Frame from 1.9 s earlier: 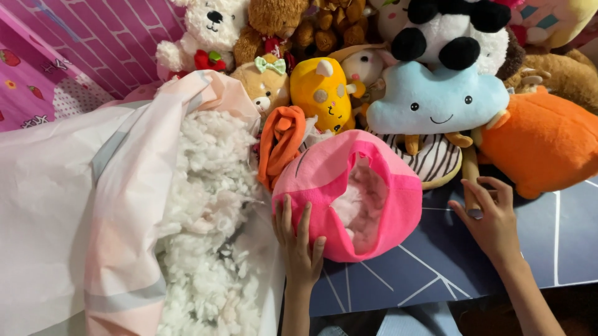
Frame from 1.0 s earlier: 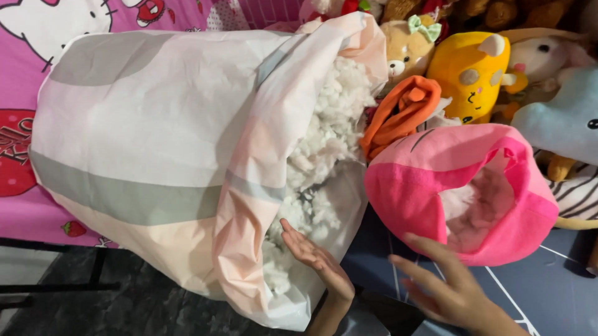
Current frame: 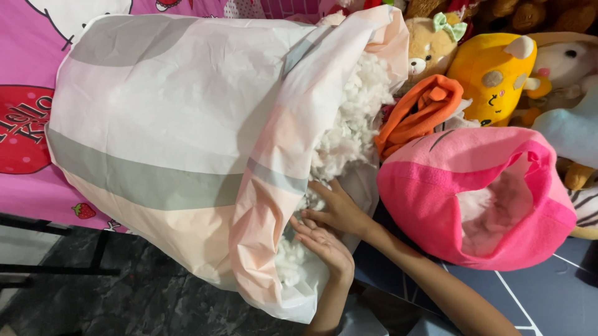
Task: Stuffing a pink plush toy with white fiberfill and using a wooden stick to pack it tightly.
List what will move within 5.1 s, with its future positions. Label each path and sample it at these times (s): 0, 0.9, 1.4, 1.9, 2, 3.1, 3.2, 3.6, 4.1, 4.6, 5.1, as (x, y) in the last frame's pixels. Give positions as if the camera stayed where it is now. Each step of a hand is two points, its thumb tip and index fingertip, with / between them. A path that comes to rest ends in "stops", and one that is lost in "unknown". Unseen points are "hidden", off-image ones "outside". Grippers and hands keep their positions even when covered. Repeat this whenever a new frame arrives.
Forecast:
handful of white fiberfill: hidden hidden hidden (349, 159) (349, 159) (340, 159) (349, 155) (404, 147) (511, 197) (493, 202) (491, 203)
left hand: (296, 237)/(288, 217) (299, 231)/(283, 208) (302, 227)/(289, 205) (357, 203)/(327, 178) (355, 201)/(329, 176) (345, 206)/(321, 175) (339, 201)/(311, 174) (335, 219)/(308, 181) (462, 228)/(465, 214) (465, 222)/(469, 223) (457, 224)/(469, 224)
right hand: (304, 212)/(300, 184) (311, 196)/(342, 148) (335, 185)/(332, 175) (344, 196)/(360, 162) (350, 190)/(355, 160) (337, 169)/(333, 147) (344, 156)/(349, 137) (400, 144)/(414, 125) (504, 214)/(518, 190) (530, 208)/(535, 190) (517, 224)/(512, 203)

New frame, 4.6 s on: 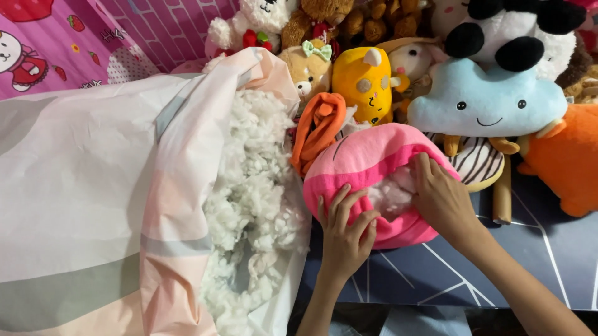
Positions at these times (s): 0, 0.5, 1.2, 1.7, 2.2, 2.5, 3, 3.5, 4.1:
left hand: (374, 219)/(377, 219) (368, 223)/(376, 220) (365, 232)/(378, 224) (372, 236)/(378, 233) (377, 232)/(372, 216) (387, 229)/(366, 192) (375, 230)/(356, 193) (267, 311)/(218, 291) (247, 296)/(211, 280)
right hand: (421, 187)/(419, 172) (415, 205)/(407, 188) (416, 243)/(421, 227) (423, 230)/(425, 230) (414, 234)/(424, 218) (415, 226)/(417, 212) (417, 224)/(431, 200) (307, 250)/(300, 222) (283, 237)/(268, 232)

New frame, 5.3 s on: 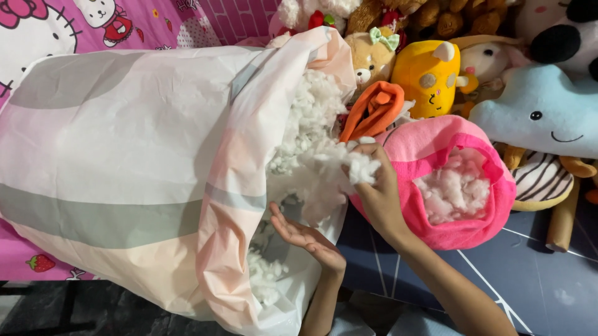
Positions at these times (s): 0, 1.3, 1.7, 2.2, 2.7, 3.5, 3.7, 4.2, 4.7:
handful of white fiberfill: (348, 168) (446, 159) (468, 189) (479, 181) (456, 174) hidden hidden hidden hidden
left hand: (309, 245)/(268, 216) (363, 240)/(347, 222) (464, 192)/(464, 167) (452, 159)/(461, 146) (442, 171)/(476, 139) (444, 156)/(455, 146) (441, 159)/(469, 130) (437, 153)/(470, 121) (438, 149)/(457, 148)
right hand: (342, 163)/(349, 155) (430, 164)/(446, 152) (477, 199)/(476, 176) (466, 192)/(493, 163) (461, 158)/(483, 164) (468, 160)/(477, 141) (478, 152)/(483, 144) (479, 156)/(489, 141) (500, 145)/(498, 138)

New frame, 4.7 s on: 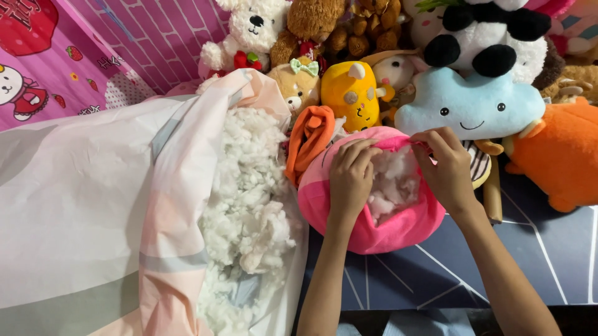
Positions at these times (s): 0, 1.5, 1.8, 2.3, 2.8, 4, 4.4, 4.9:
pink plush toy: (372, 190) (363, 200) (363, 200) (363, 200) (363, 200) (375, 192) stops
handful of white fiberfill: hidden (250, 235) (257, 234) (271, 220) (337, 177) (373, 185) (370, 191) (373, 181)
left hand: (366, 157)/(380, 154) (246, 300)/(220, 278) (241, 298)/(220, 272) (245, 293)/(222, 263) (288, 302)/(252, 272) (347, 173)/(345, 172) (353, 175)/(351, 172) (350, 177)/(352, 174)
right hand: (415, 144)/(411, 138) (254, 263)/(247, 212) (260, 242)/(253, 231) (276, 212)/(267, 195) (356, 177)/(359, 155) (372, 197)/(370, 176) (369, 193)/(363, 177) (378, 191)/(376, 188)

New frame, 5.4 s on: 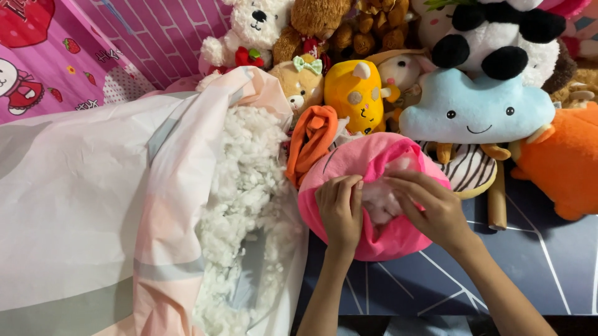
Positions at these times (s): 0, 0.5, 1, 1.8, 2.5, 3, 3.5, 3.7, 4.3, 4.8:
wooden stick: (496, 197) (496, 197) (496, 197) (510, 199) (513, 220) (417, 175) (452, 169) (405, 173) (451, 184) (403, 185)
left hand: (360, 181)/(362, 179) (366, 182)/(360, 176) (360, 180)/(360, 179) (370, 184)/(366, 185) (368, 186)/(366, 184) (357, 182)/(357, 181) (354, 181)/(354, 178) (351, 182)/(352, 178) (351, 184)/(352, 178) (347, 181)/(348, 176)
right hand: (394, 190)/(387, 180) (388, 189)/(392, 173) (405, 193)/(400, 189) (508, 235)/(513, 216) (564, 217)/(548, 208) (475, 167)/(444, 177) (547, 148)/(507, 162) (465, 148)/(440, 162) (535, 157)/(498, 174) (463, 164)/(437, 177)

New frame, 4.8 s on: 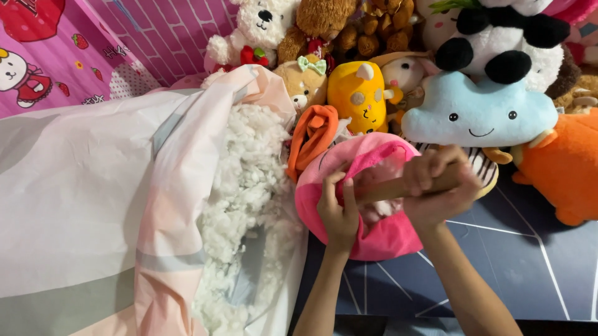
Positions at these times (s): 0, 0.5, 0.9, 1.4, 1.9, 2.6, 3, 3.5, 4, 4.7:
wooden stick: (404, 187) (457, 178) (386, 172) (402, 176) (467, 193) (458, 178) (407, 166) (391, 194) (421, 193) (398, 186)
left hand: (347, 182)/(349, 177) (365, 166)/(373, 151) (357, 169)/(365, 163) (362, 173)/(370, 163) (360, 171)/(370, 159) (360, 171)/(369, 161) (356, 172)/(363, 187) (360, 178)/(371, 172) (357, 178)/(368, 169) (358, 175)/(370, 179)
right hand: (463, 167)/(437, 179) (555, 183)/(505, 175) (415, 151)/(396, 160) (456, 165)/(428, 173) (569, 204)/(513, 195) (552, 168)/(509, 170) (436, 151)/(415, 160) (449, 182)/(427, 192) (498, 191)/(458, 192) (457, 177)/(427, 184)

